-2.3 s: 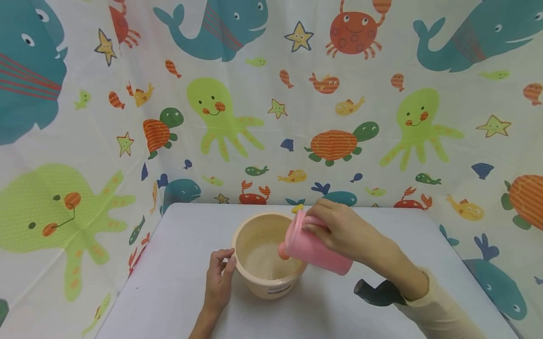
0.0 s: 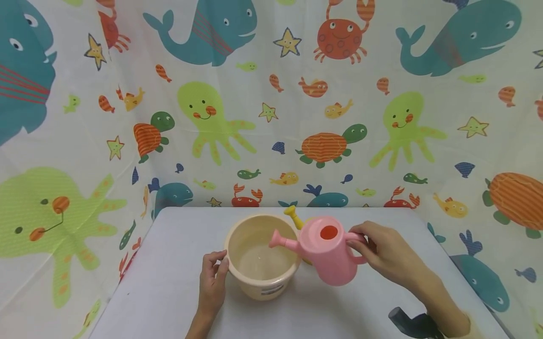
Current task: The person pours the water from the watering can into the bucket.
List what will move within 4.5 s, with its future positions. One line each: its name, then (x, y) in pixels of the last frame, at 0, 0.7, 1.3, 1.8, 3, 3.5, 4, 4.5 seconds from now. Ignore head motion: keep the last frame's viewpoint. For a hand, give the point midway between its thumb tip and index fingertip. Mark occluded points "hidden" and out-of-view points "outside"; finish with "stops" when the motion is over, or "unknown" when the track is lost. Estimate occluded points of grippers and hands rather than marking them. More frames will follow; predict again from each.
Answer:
pink watering can: (327, 251) (333, 254) (350, 254) (372, 249) (377, 248) (368, 250) stops
right hand: (343, 245) (353, 250) (372, 255) (396, 254) (397, 261) (385, 263) (381, 266) (379, 267)

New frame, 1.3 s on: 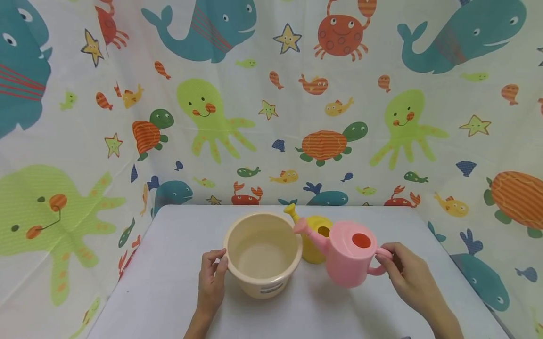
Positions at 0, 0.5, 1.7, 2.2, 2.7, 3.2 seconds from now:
pink watering can: (350, 253) (372, 248) (376, 247) (368, 249) stops
right hand: (372, 254) (395, 254) (397, 260) (385, 262) (381, 265) (379, 266)

